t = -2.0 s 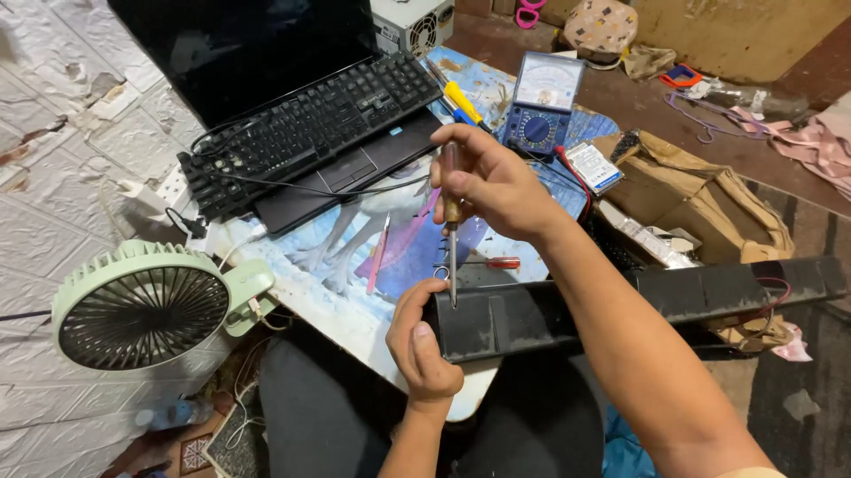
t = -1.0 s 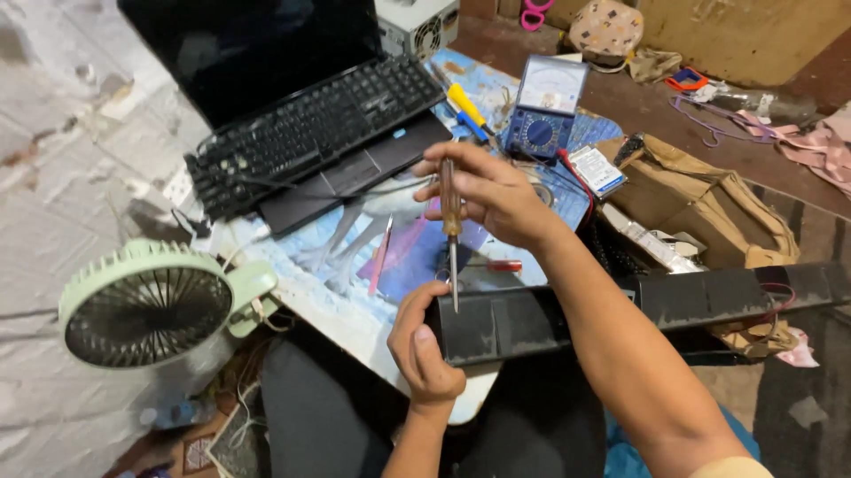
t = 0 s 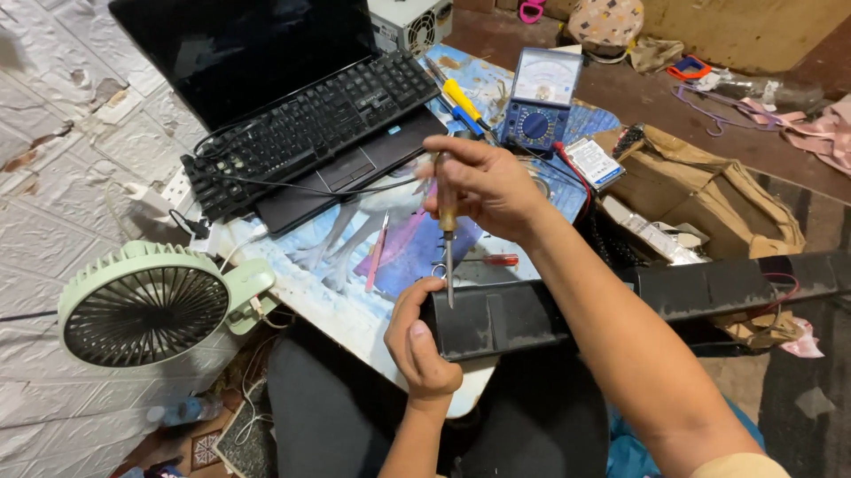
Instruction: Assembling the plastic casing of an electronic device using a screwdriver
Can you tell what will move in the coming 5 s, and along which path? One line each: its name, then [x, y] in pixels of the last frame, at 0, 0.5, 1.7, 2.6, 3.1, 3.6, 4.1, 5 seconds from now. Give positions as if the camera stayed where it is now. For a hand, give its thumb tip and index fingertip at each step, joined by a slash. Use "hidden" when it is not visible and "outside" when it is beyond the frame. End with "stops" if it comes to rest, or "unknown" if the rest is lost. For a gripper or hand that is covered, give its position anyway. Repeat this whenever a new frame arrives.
long black plastic device casing: [645, 300] [651, 303] [647, 303] [653, 298] [649, 304] [651, 303] [656, 304] [662, 306]
right hand: [444, 169]/[425, 146] [429, 173]/[420, 161] [414, 194]/[423, 157] [450, 173]/[418, 148] [441, 147]/[424, 164] [433, 165]/[420, 174] [438, 186]/[428, 166] [424, 186]/[427, 168]

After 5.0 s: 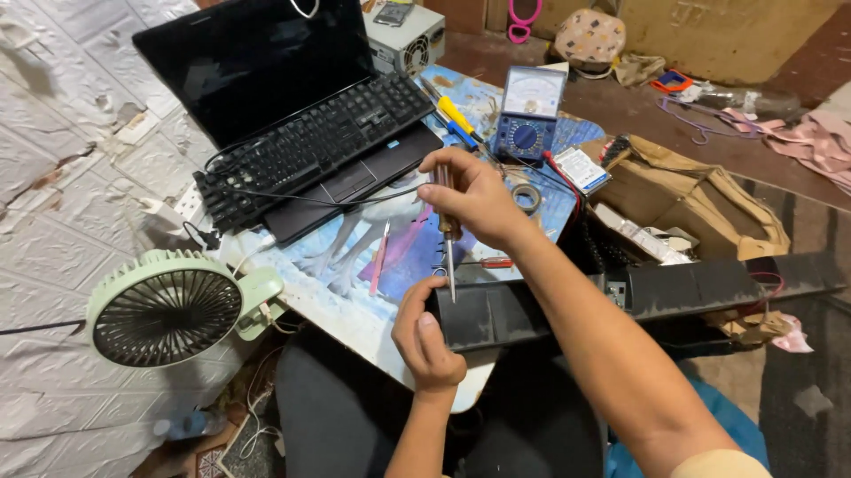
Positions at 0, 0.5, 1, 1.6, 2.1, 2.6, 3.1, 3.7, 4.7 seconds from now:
long black plastic device casing: [641, 295] [641, 292] [640, 291] [641, 291] [642, 294] [629, 328] [679, 312] [659, 332] [679, 322]
screwdriver with brown translucent handle: [448, 231] [445, 229] [445, 228] [452, 226] [458, 230] [512, 267] [568, 355] [620, 405] [636, 447]
left hand: [427, 314]/[445, 283] [501, 372]/[417, 259] [488, 362]/[452, 287] [490, 358]/[455, 287] [491, 355]/[462, 292] [483, 365]/[493, 312] [492, 363]/[523, 351] [569, 361]/[574, 369] [571, 370]/[571, 385]
right hand: [419, 192]/[421, 176] [417, 200]/[412, 172] [438, 190]/[420, 160] [451, 180]/[433, 162] [458, 179]/[433, 164] [535, 227]/[505, 201] [595, 365]/[580, 311] [652, 425]/[656, 409] outside/[633, 442]

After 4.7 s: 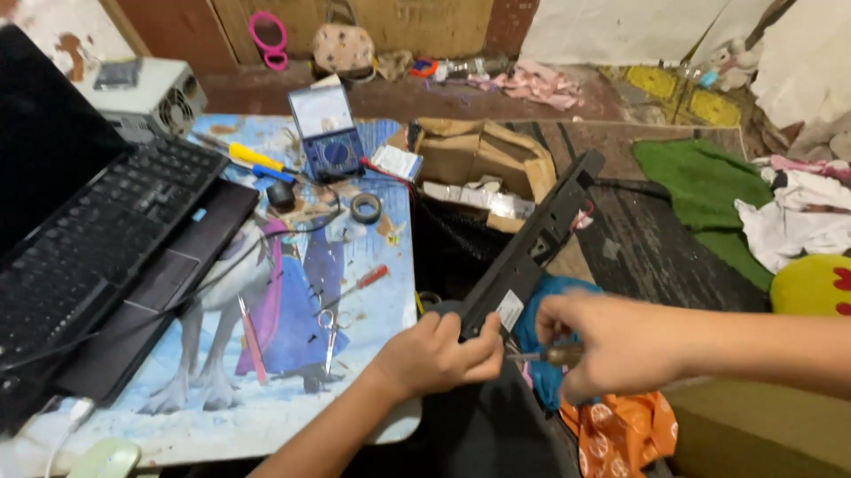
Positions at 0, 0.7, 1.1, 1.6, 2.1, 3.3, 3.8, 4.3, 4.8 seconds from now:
long black plastic device casing: [535, 246] [536, 251] [556, 245] [559, 259] [551, 253] [552, 243] [545, 240] [545, 231] [547, 233]
screwdriver with brown translucent handle: [558, 356] [539, 346] [521, 340] [549, 362] [542, 335] [521, 316] [513, 310] [521, 304] [524, 303]
left hand: [485, 330]/[492, 342] [466, 333]/[493, 335] [476, 331]/[499, 333] [473, 346]/[499, 342] [465, 347]/[488, 335] [440, 345]/[472, 323] [437, 347]/[467, 319] [435, 349]/[463, 314] [435, 344]/[465, 310]
right hand: [570, 391]/[554, 353] [574, 357]/[552, 344] [530, 325]/[525, 312] [583, 376]/[555, 361] [577, 338]/[549, 322] [528, 289]/[524, 245] [506, 283]/[501, 250] [527, 277]/[506, 245] [549, 276]/[503, 227]

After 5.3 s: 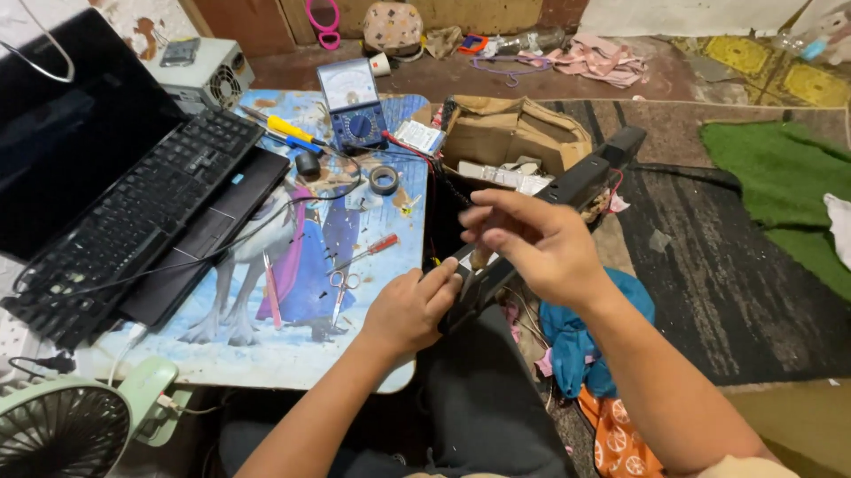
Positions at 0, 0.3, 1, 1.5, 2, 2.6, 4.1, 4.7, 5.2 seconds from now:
long black plastic device casing: [556, 199] [557, 199] [559, 196] [558, 196] [560, 196] [563, 196] [538, 208] [546, 211] [555, 221]
left hand: [433, 309]/[457, 278] [434, 309]/[456, 277] [435, 314]/[455, 277] [433, 315]/[452, 277] [436, 313]/[452, 277] [436, 314]/[452, 275] [483, 301]/[437, 249] [452, 262]/[430, 264] [478, 284]/[469, 278]
right hand: [485, 234]/[474, 195] [495, 228]/[465, 194] [481, 226]/[455, 187] [469, 235]/[466, 193] [469, 229]/[458, 185] [461, 221]/[454, 190] [491, 287]/[496, 252] [477, 307]/[496, 264] [499, 320]/[519, 307]

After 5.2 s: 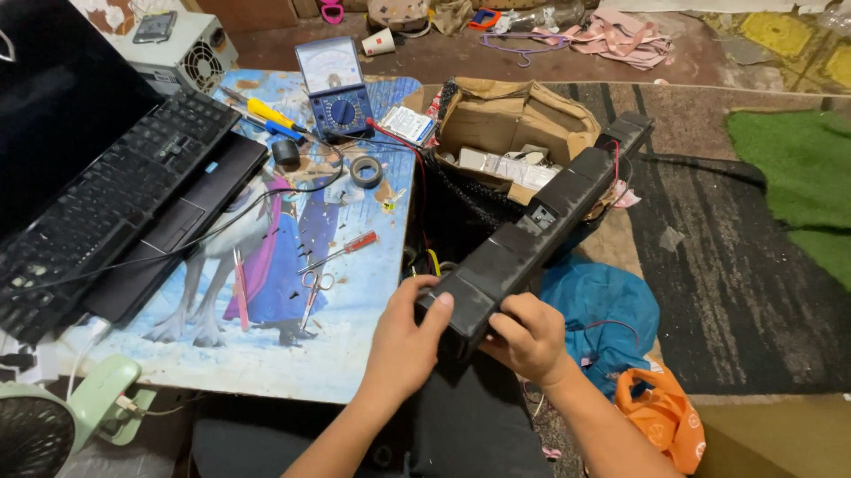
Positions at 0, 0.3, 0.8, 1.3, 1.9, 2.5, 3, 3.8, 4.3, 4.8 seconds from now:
long black plastic device casing: [539, 226] [551, 223] [554, 224] [549, 215] [557, 207] [563, 209] [544, 224] [535, 233] [547, 233] [543, 237]
left hand: [447, 295]/[442, 285] [489, 344]/[487, 302] [448, 299]/[452, 281] [441, 275]/[447, 262] [421, 267]/[429, 259] [434, 275]/[440, 264] [467, 309]/[459, 280] [495, 338]/[489, 340] [517, 372]/[505, 357] [500, 353]/[502, 354]
right hand: [474, 331]/[496, 318] [491, 331]/[512, 319] [473, 326]/[494, 303] [478, 304]/[488, 279] [490, 299]/[480, 277] [493, 311]/[494, 288] [500, 341]/[515, 326] [533, 359]/[533, 351] [549, 365]/[553, 374] [561, 384]/[570, 397]

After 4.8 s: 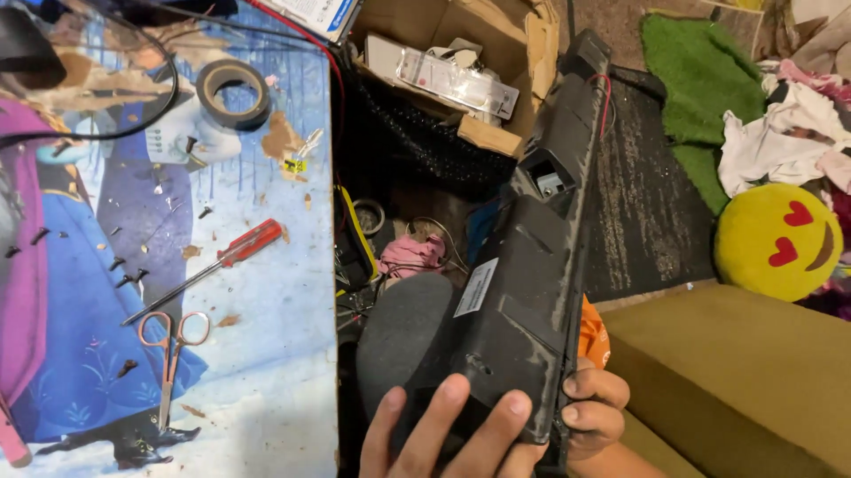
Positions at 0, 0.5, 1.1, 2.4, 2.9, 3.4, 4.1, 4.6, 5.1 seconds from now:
long black plastic device casing: [545, 219] [539, 220] [557, 232] [607, 212] [592, 205] [586, 191] [581, 190] [585, 189] [571, 186]
screwdriver with brown translucent handle: hidden hidden hidden hidden hidden [773, 400] [689, 400] [701, 387] [730, 339]
left hand: [540, 452]/[539, 449] [538, 448]/[528, 448] outside/[539, 469] [494, 368]/[433, 287] [454, 358]/[400, 288] [448, 352]/[372, 280] [449, 350]/[382, 285] [451, 348]/[376, 281] [440, 348]/[363, 284]
right hand: [556, 400]/[576, 425] [561, 383]/[584, 419] [561, 386]/[577, 409] [533, 381]/[541, 342] [576, 461]/[549, 345] [785, 418]/outside [710, 431]/[717, 417] [730, 419]/[742, 401] [790, 369]/[809, 338]

